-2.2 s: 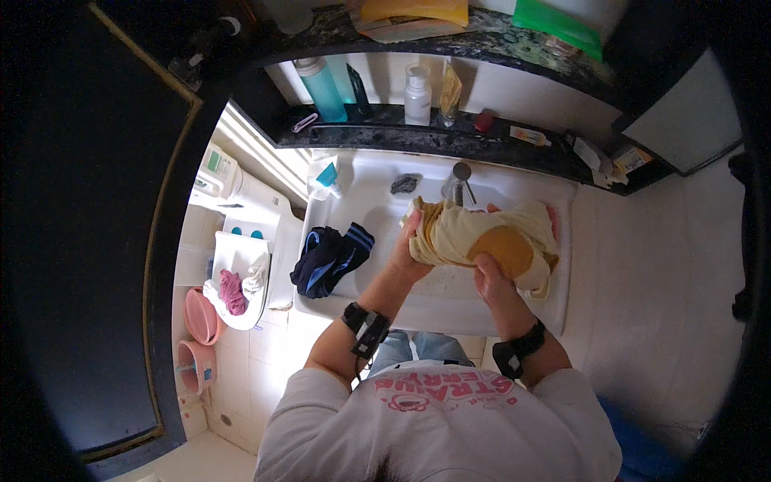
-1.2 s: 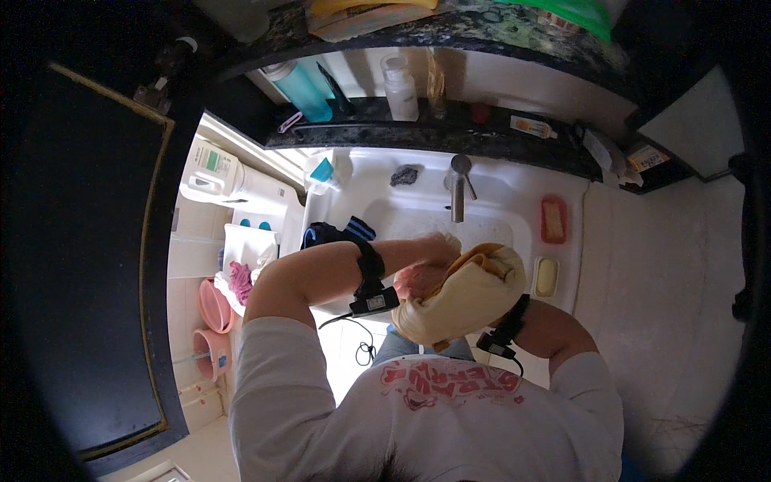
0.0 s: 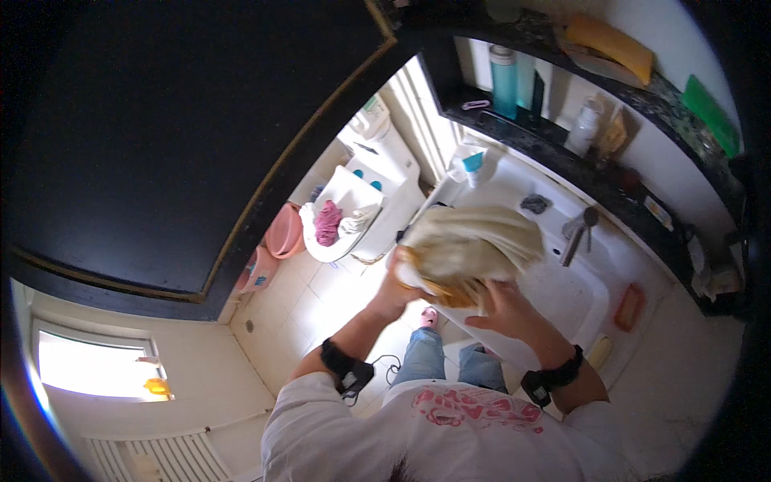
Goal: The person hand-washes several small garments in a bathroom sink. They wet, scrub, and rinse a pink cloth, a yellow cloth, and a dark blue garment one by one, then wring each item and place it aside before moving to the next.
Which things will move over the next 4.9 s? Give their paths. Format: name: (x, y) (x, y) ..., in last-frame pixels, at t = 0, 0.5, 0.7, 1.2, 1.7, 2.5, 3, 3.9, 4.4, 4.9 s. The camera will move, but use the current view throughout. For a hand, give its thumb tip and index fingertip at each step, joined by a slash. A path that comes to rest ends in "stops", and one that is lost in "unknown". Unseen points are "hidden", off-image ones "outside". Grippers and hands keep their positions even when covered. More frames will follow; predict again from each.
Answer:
cream and yellow garment: (467, 249) (324, 206) (335, 200) (347, 195) stops
dark navy garment with blue trim: (443, 228) (443, 228) (443, 228) (443, 228) (447, 235) (467, 315) (489, 292) (539, 293) (523, 294) (533, 295)
left hand: (435, 297)/(423, 243) (322, 209)/(311, 206) (329, 194)/(321, 200) (358, 206)/(356, 200) (428, 253)/(423, 228) (466, 311)/(473, 310) (499, 267)/(508, 264) (480, 302)/(495, 278) (518, 276)/(523, 251) (527, 287)/(536, 265)
right hand: (475, 319)/(484, 272) (468, 333)/(490, 309) (461, 336)/(482, 313) (462, 326)/(481, 311) (458, 306)/(480, 292) (510, 300)/(509, 301) (501, 295)/(514, 283) (587, 290)/(600, 279) (553, 324)/(575, 317) (535, 287)/(543, 272)

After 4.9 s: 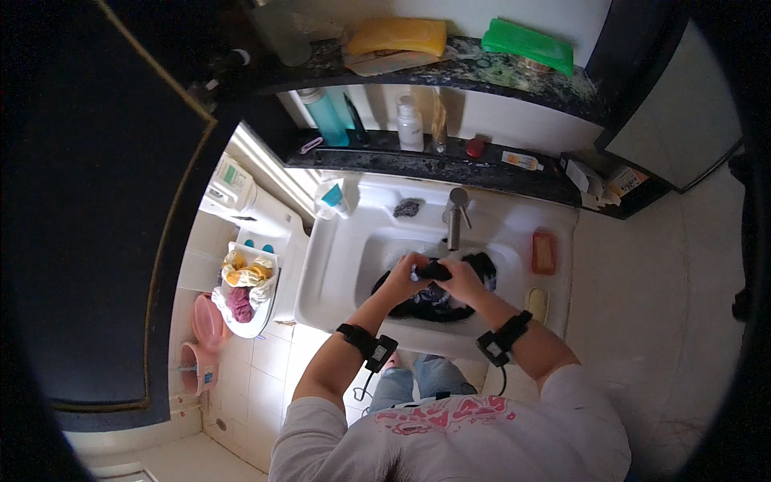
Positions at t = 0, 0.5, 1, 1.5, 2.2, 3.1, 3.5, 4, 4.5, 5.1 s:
dark navy garment with blue trim: (434, 289) (441, 268) (459, 234) (505, 206) (439, 285) (409, 300) (438, 301) (439, 291) (446, 325) (439, 286)
left hand: (428, 284)/(427, 261) (417, 272)/(407, 225) (400, 240)/(402, 185) (444, 139)/(451, 74) (429, 298)/(417, 282) (422, 298)/(423, 291) (429, 284)/(431, 273) (431, 303)/(433, 270) (435, 287)/(434, 277) (432, 280)/(431, 255)
right hand: (435, 281)/(436, 264) (436, 272)/(436, 240) (544, 217)/(567, 163) (692, 169)/(706, 130) (460, 311)/(473, 294) (450, 295)/(457, 293) (449, 272)/(454, 279) (449, 294)/(463, 288) (441, 292)/(451, 286) (449, 273)/(452, 273)

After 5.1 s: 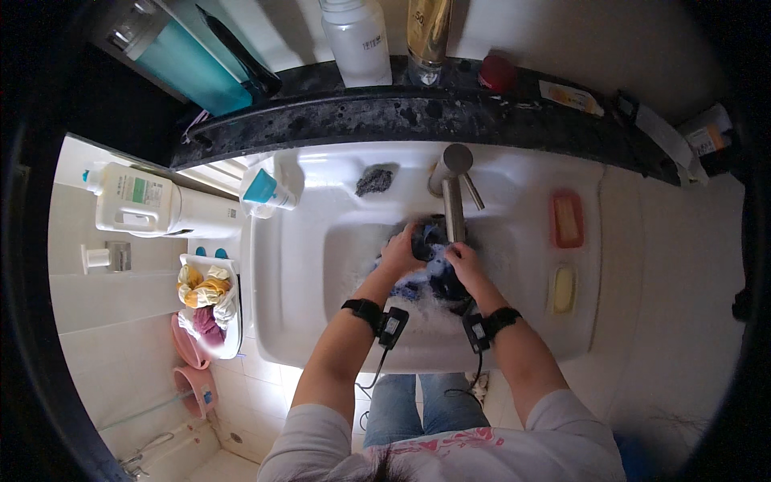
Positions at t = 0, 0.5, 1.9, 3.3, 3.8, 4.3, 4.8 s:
dark navy garment with blue trim: (430, 263) (430, 281) (430, 267) (426, 281) (431, 294) (426, 255) (434, 275)
left hand: (423, 266)/(416, 232) (430, 303)/(419, 255) (421, 301)/(420, 255) (411, 313)/(411, 290) (428, 286)/(423, 262) (422, 260)/(414, 243) (409, 306)/(423, 265)
right hand: (445, 253)/(447, 251) (439, 286)/(459, 248) (447, 278)/(462, 242) (453, 283)/(467, 266) (441, 285)/(452, 273) (440, 248)/(451, 254) (455, 281)/(474, 249)

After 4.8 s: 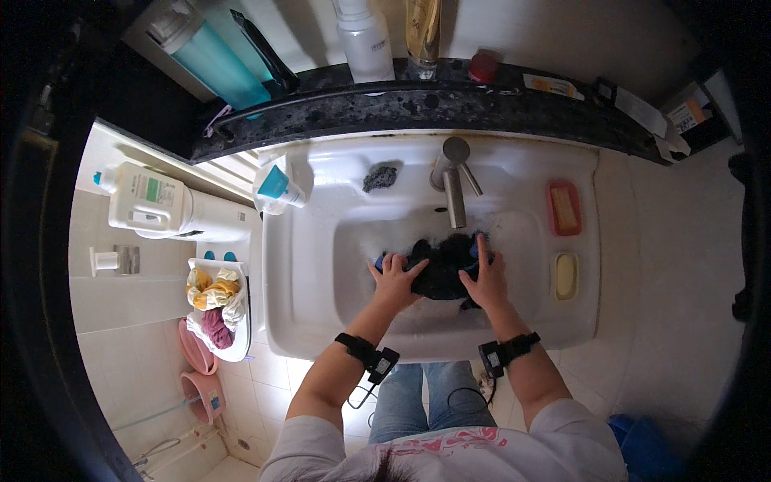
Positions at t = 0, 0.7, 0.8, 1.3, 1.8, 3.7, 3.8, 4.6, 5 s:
dark navy garment with blue trim: (438, 268) (446, 273) (445, 268) (434, 254) (425, 279) (422, 267) (427, 267) (423, 244) (430, 260)
left hand: (414, 300)/(427, 258) (426, 268)/(425, 265) (428, 262)/(427, 258) (408, 265)/(408, 255) (362, 265)/(362, 229) (427, 282)/(418, 250) (430, 285)/(420, 250) (418, 282)/(413, 271) (410, 295)/(413, 267)
right hand: (459, 273)/(477, 240) (451, 252)/(450, 245) (456, 253)/(455, 245) (439, 291)/(455, 254) (485, 250)/(497, 221) (456, 284)/(461, 249) (449, 285)/(456, 249) (455, 270)/(451, 250) (470, 295)/(465, 271)

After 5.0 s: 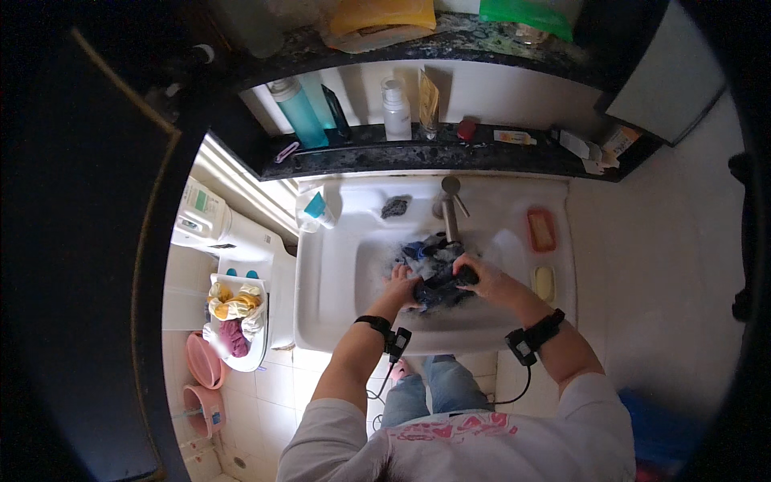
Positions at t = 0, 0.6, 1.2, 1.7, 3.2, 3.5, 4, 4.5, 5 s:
dark navy garment with blue trim: (434, 271) (429, 272) (434, 248) (519, 207) (384, 264) (386, 270) (397, 263) (426, 253) (451, 246)
left hand: (418, 304)/(420, 282) (433, 281)/(417, 270) (434, 288)/(381, 225) (434, 269)/(426, 254) (377, 280)/(351, 252) (375, 276)/(359, 238) (416, 256)/(404, 221) (447, 279)/(399, 231) (440, 278)/(441, 251)
right hand: (463, 290)/(458, 271) (440, 270)/(440, 266) (431, 248)/(461, 210) (582, 212)/(580, 183) (440, 282)/(440, 281) (428, 269)/(433, 259) (373, 286)/(420, 212) (432, 235)/(450, 216) (466, 231)/(453, 216)

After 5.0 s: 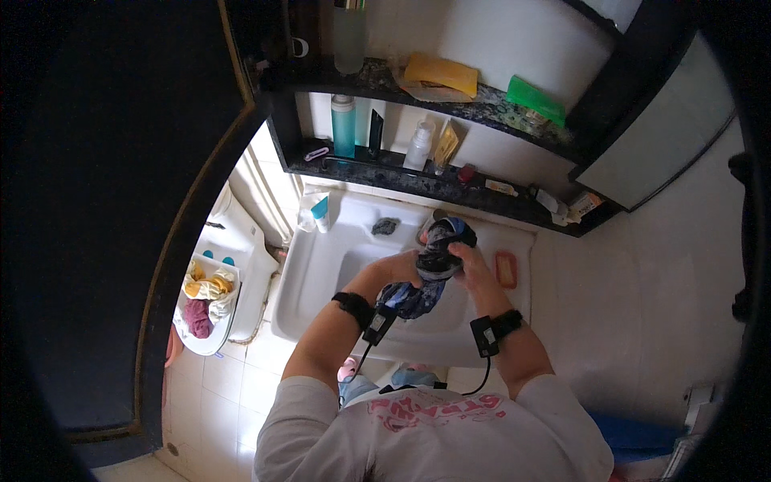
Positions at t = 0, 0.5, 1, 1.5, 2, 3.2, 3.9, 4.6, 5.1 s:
dark navy garment with blue trim: (434, 261) (435, 268) (442, 267) (445, 280) (425, 308) (461, 252) (486, 285) (493, 288) (486, 287)
left hand: (418, 289)/(422, 267) (429, 303)/(405, 256) (441, 284)/(433, 258) (438, 300)/(445, 284) (433, 317)/(440, 300) (428, 288)/(434, 261) (394, 305)/(387, 291) (403, 295)/(403, 295) (404, 291)/(405, 286)
right hand: (452, 248)/(442, 237) (461, 244)/(450, 247) (460, 250)/(451, 239) (455, 283)/(448, 263) (441, 330)/(434, 318) (460, 248)/(453, 225) (485, 271)/(485, 267) (491, 286)/(490, 277) (487, 278)/(485, 269)

